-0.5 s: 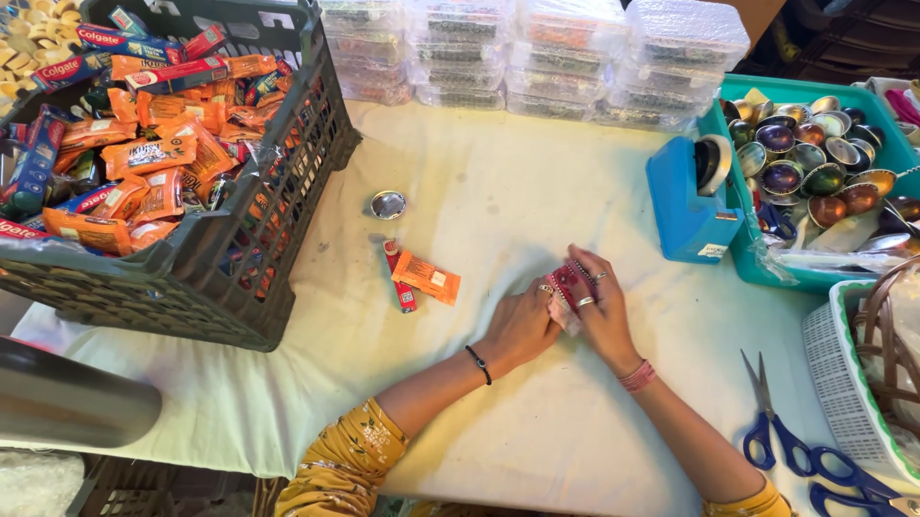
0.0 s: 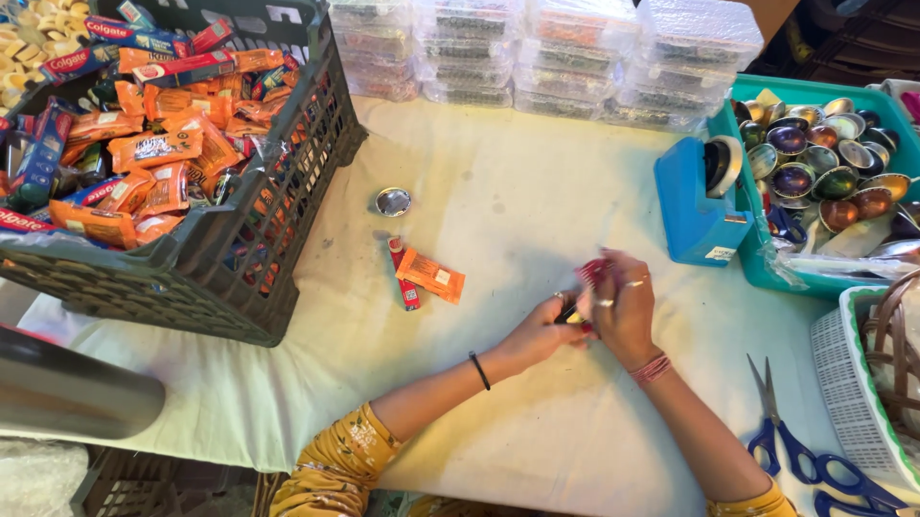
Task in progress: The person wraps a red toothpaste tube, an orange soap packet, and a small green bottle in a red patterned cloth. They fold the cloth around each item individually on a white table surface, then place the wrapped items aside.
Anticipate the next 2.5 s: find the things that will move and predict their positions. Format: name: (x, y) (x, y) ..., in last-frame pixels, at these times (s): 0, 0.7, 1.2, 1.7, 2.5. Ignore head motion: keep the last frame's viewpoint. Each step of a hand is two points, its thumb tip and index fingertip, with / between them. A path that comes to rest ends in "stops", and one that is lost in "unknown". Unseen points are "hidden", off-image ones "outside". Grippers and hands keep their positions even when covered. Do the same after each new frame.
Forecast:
red patterned cloth: (591, 284) (557, 297) (540, 296) (531, 287) (603, 274)
small dark green bottle: (569, 310) (580, 256) (572, 254) (568, 247) (588, 306)
left hand: (587, 333)/(584, 316) (524, 255)/(568, 262) (512, 260)/(565, 269) (509, 252)/(559, 259) (595, 332)/(592, 278)
right hand: (617, 267)/(615, 251) (552, 305)/(544, 266) (542, 298)/(540, 256) (531, 296)/(531, 251) (613, 248)/(612, 229)

